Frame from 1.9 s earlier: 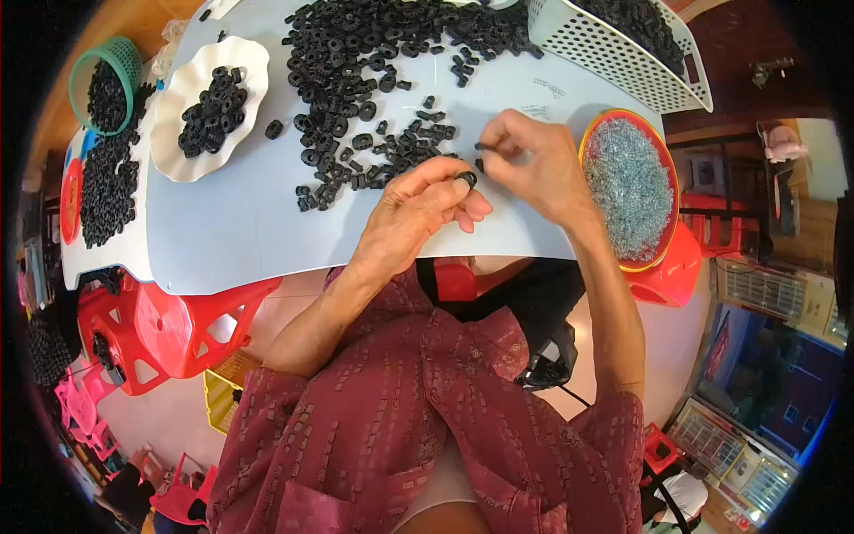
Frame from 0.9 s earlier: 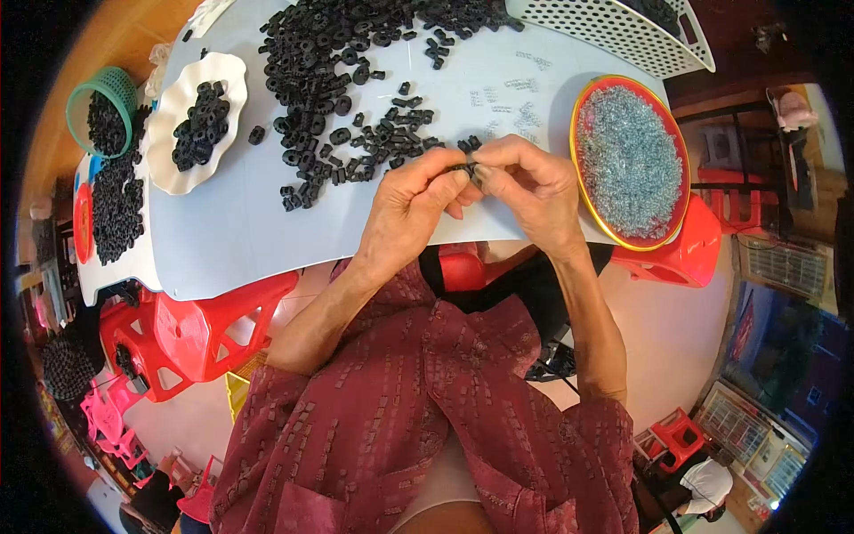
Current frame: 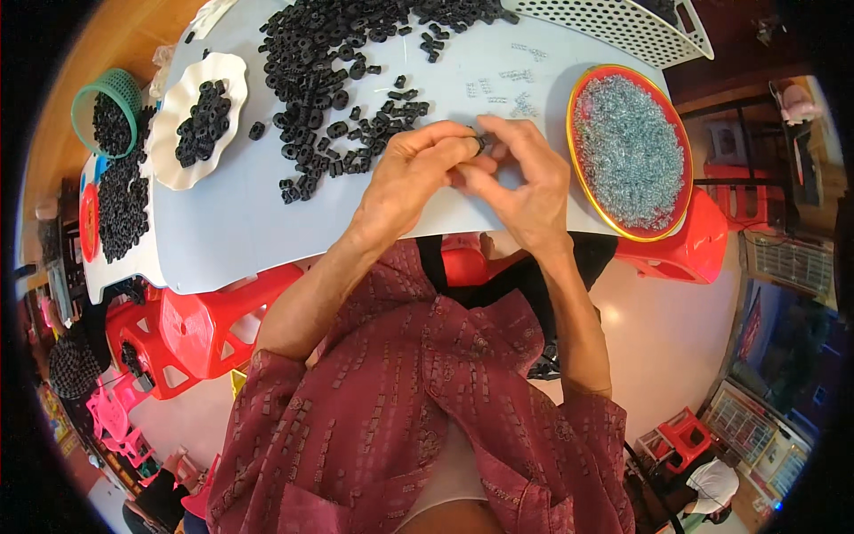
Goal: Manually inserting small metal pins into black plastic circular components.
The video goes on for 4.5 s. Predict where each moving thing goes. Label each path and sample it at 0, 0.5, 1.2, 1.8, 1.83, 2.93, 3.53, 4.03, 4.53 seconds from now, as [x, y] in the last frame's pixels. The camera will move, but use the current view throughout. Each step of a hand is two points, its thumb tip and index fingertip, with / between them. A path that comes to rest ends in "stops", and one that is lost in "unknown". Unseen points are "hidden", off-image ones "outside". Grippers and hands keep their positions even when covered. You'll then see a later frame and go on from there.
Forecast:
black plastic ring component: hidden hidden hidden hidden hidden [406, 42] [464, 136] [462, 136] [464, 143]
small metal spring pin: hidden hidden hidden hidden hidden hidden hidden [509, 65] [468, 133]
left hand: [465, 139]/[483, 145] [466, 137]/[481, 153] [463, 127]/[484, 154] [443, 158]/[458, 186] [443, 158]/[458, 186] [438, 146]/[462, 155] [454, 139]/[474, 139] [454, 146]/[469, 136] [462, 152]/[476, 148]
right hand: [473, 166]/[486, 125] [469, 160]/[486, 128] [472, 159]/[484, 127] outside outside [424, 73]/[411, 58] [520, 76]/[520, 71] [517, 70]/[515, 61] [484, 142]/[481, 131]

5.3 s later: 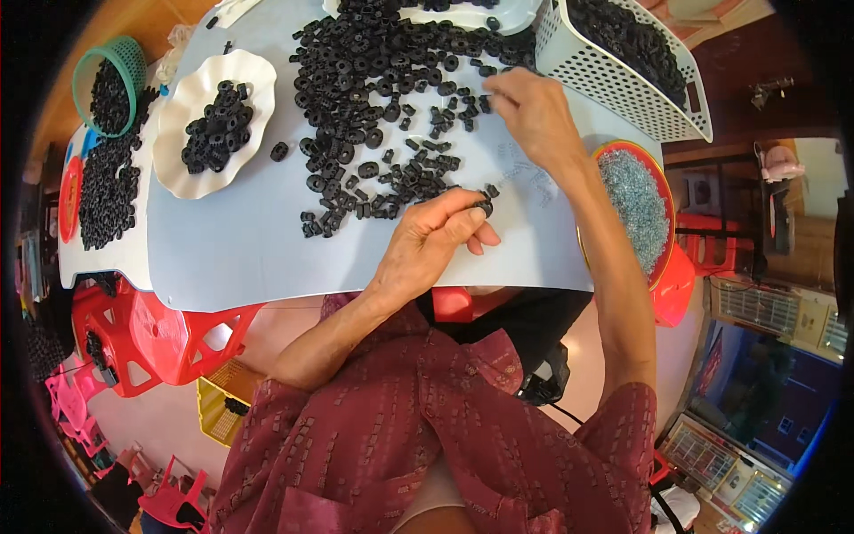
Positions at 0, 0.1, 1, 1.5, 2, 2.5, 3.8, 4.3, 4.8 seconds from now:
black plastic ring component: [482, 207] [481, 205] [489, 207] [486, 214] [492, 209] [496, 201] [583, 132] hidden hidden
small black plastic insert: [484, 99] [483, 97] [499, 203] [495, 209] [502, 210] hidden hidden hidden hidden
black plastic ring component: hidden hidden hidden hidden hidden hidden hidden [481, 70] [482, 133]
left hand: [476, 213]/[488, 209] [476, 210]/[489, 209] [480, 214]/[494, 208] [481, 221]/[494, 215] [487, 215]/[494, 211] [488, 205]/[495, 209] [480, 206]/[475, 241] [487, 220]/[483, 249] [459, 195]/[466, 185]
right hand: [499, 97]/[494, 89] [492, 101]/[488, 89] [508, 207]/[497, 198] [506, 215]/[496, 204] [510, 217]/[509, 202] [497, 222]/[518, 184] [568, 135]/[579, 117] [484, 83]/[481, 64] [476, 152]/[475, 136]

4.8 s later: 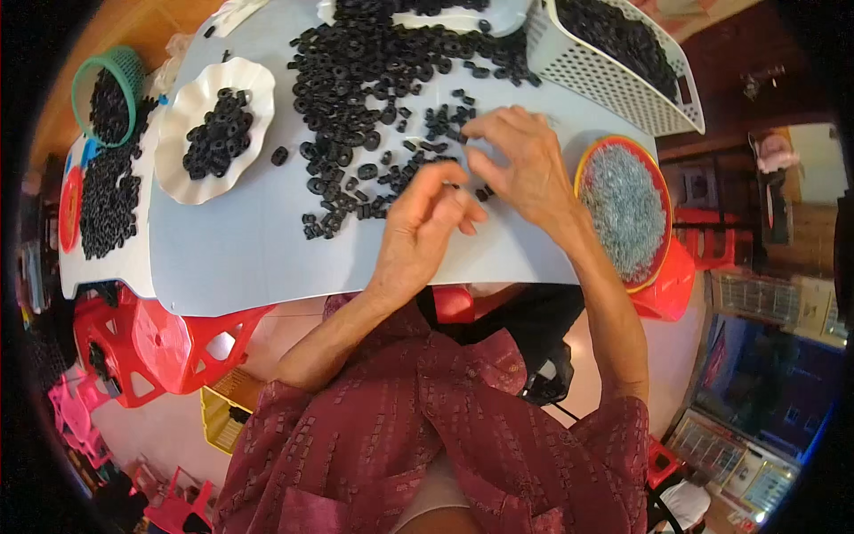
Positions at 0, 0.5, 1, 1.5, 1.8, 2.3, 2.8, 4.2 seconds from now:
black plastic ring component: [483, 135] [484, 207] [491, 214] [492, 216] [491, 220] [491, 219] [485, 180] [497, 161]
small metal spring pin: hidden hidden hidden hidden [544, 120] [534, 128] [519, 156] [529, 155]
left hand: [462, 195]/[468, 185] [473, 206]/[482, 202] [486, 215]/[498, 215] [483, 220]/[494, 215] [484, 225]/[495, 219] [483, 223]/[494, 216] [484, 189]/[494, 174] [497, 169]/[496, 152]
right hand: [477, 153]/[476, 137] [511, 212]/[505, 203] [503, 214]/[498, 205] [574, 122]/[570, 112] [554, 129]/[551, 120] [543, 138]/[543, 125] [526, 165]/[522, 157] [532, 164]/[533, 153]

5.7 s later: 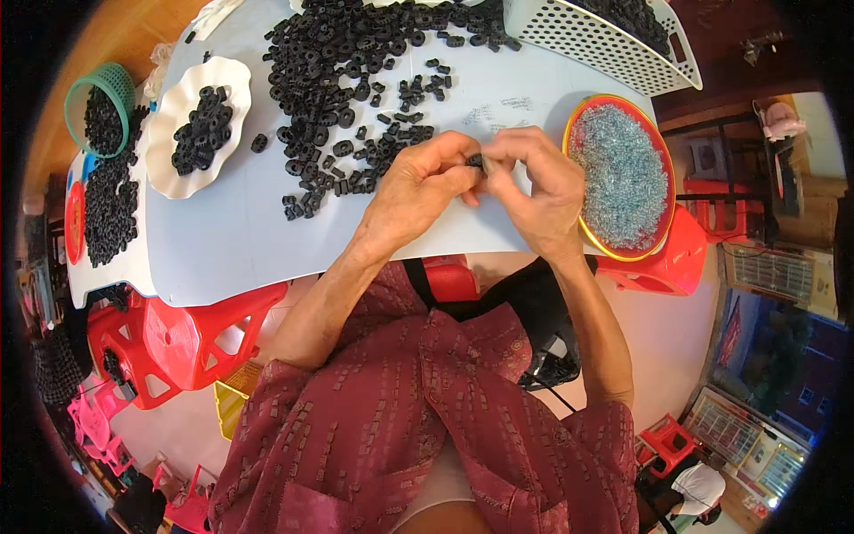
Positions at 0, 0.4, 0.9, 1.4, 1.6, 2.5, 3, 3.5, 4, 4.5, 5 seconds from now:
black plastic ring component: [474, 162] [475, 160] [466, 177] [454, 161] [470, 173] [473, 177] [477, 174] [486, 165] [494, 163] [497, 172] [503, 165]
small black plastic insert: hidden hidden [447, 71] [471, 165] [487, 176] [481, 171] [488, 175] [498, 164] hidden hidden hidden
left hand: [474, 173]/[483, 163] [473, 171]/[485, 160] [464, 190]/[471, 176] [453, 174]/[464, 158] [466, 185]/[478, 170] [468, 183]/[482, 180] [479, 186]/[479, 183] [486, 174]/[489, 172] [481, 166]/[490, 172] [488, 163]/[500, 170] [493, 159]/[505, 169]
right hand: [497, 162]/[495, 148] [495, 165]/[493, 156] [462, 74]/[457, 64] [484, 168]/[485, 155] [494, 183]/[490, 176] [492, 179]/[484, 167] [497, 178]/[494, 167] [504, 175]/[502, 157] [473, 187]/[496, 144] [488, 184]/[498, 151] [492, 178]/[504, 146]

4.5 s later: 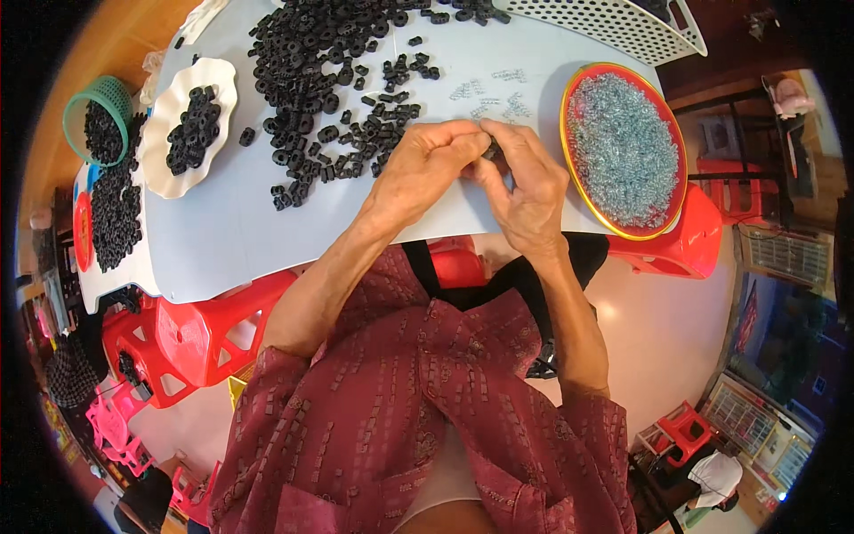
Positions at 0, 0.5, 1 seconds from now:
black plastic ring component: [491, 148] [497, 141] [538, 66]
left hand: [480, 139]/[495, 147] [485, 135]/[500, 145] [448, 128]/[454, 158]
right hand: [483, 162]/[490, 126] [486, 155]/[497, 120] [520, 75]/[535, 39]

